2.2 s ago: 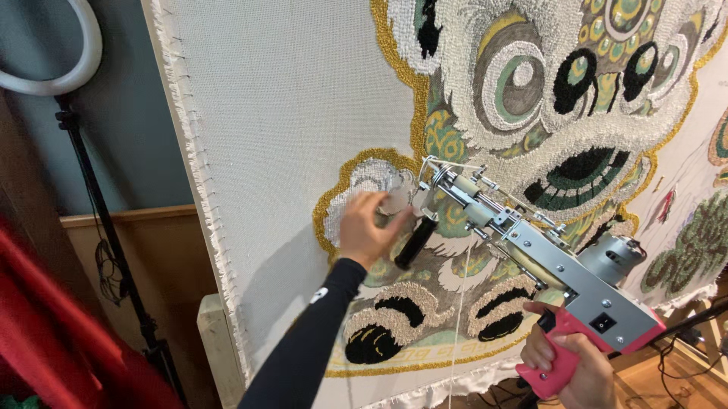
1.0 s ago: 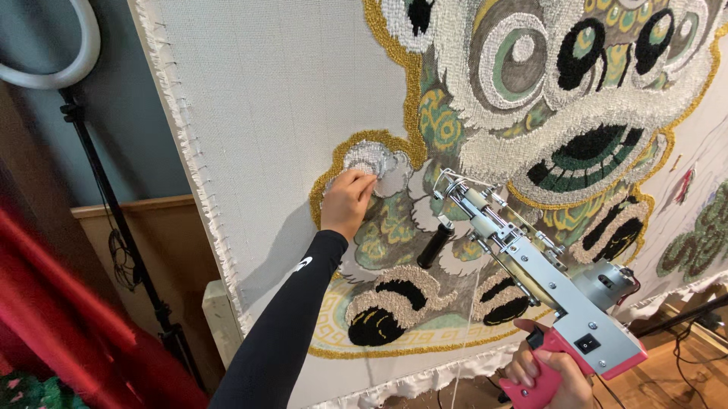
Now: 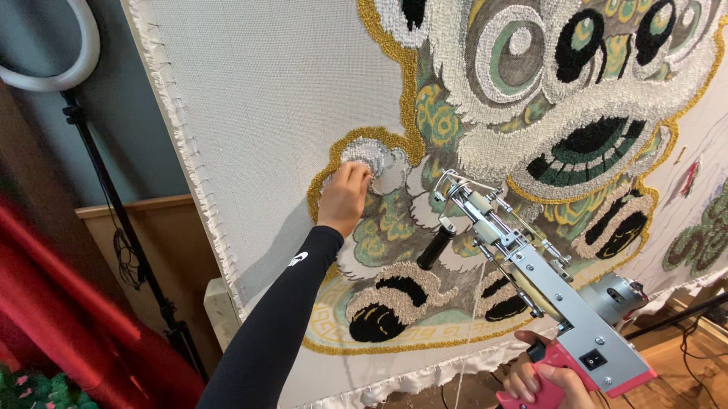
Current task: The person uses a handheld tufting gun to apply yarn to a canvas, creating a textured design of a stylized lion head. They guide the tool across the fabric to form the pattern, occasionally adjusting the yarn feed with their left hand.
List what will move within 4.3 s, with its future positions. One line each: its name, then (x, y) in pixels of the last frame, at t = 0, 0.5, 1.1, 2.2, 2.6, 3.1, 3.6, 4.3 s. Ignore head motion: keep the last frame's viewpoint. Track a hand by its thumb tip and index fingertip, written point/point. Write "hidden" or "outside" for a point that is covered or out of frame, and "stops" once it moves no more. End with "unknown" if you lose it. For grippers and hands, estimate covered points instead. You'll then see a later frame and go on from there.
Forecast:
pink and silver tufting gun: (552, 290) (547, 297) (545, 301) (542, 271) (543, 275) (539, 257) (549, 241) (527, 229)
left hand: (369, 178)/(366, 175) (373, 186)/(371, 177) (364, 174)/(365, 175) (444, 276)/(448, 278) (437, 289)/(432, 295) (439, 262)/(436, 273) (448, 231)/(437, 243) (430, 227)/(426, 238)
right hand: (547, 368)/(518, 335) (543, 378)/(514, 342) (547, 386)/(517, 348) (571, 321)/(566, 333) (580, 327)/(568, 327) (602, 315)/(568, 307) (563, 303)/(546, 296) (542, 289)/(529, 282)

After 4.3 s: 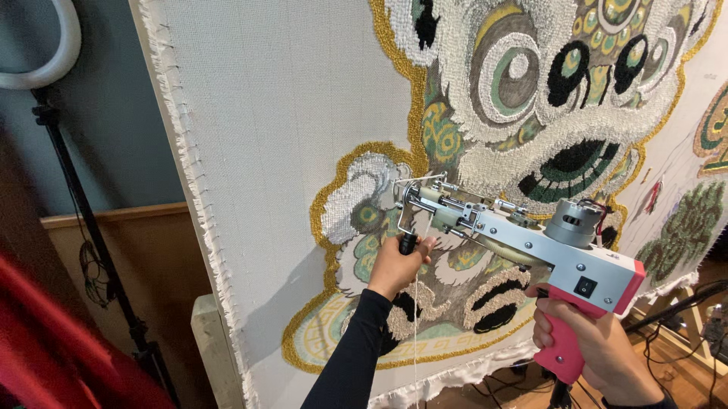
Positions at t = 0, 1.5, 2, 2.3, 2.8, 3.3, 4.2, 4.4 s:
pink and silver tufting gun: (529, 242) (499, 217) (488, 215) (487, 215) (485, 217) (480, 217) stops
left hand: (432, 240)/(426, 251) (416, 223)/(417, 227) (412, 213)/(414, 219) (412, 210)/(413, 209) (411, 207)/(412, 206) (412, 202)/(413, 206) stops
right hand: (547, 301)/(532, 294) (502, 272)/(492, 264) (493, 272)/(486, 268) (492, 271)/(482, 265) (492, 274)/(485, 268) (496, 265)/(495, 250) (497, 273)/(498, 249) (497, 272)/(496, 251)

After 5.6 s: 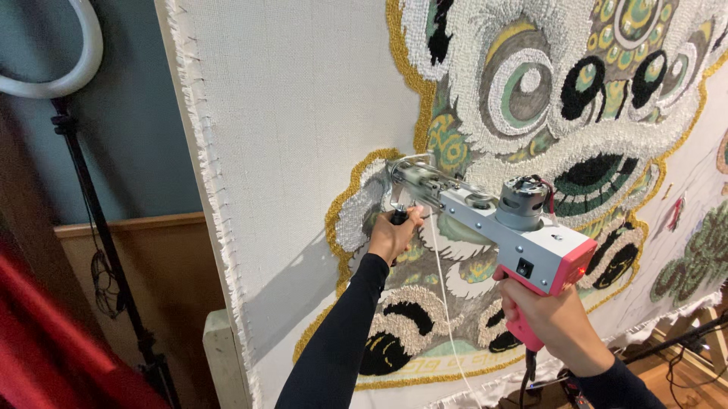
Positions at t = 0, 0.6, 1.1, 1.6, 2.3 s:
pink and silver tufting gun: (493, 226) (569, 239) (566, 240) (554, 235) (553, 235)
left hand: (420, 207)/(421, 217) (464, 234)/(469, 236) (463, 241)/(469, 243) (453, 248)/(451, 254) (455, 242)/(451, 249)
right hand: (504, 286)/(498, 277) (590, 303)/(563, 280) (591, 309)/(559, 289) (577, 301)/(548, 286) (576, 301)/(548, 286)

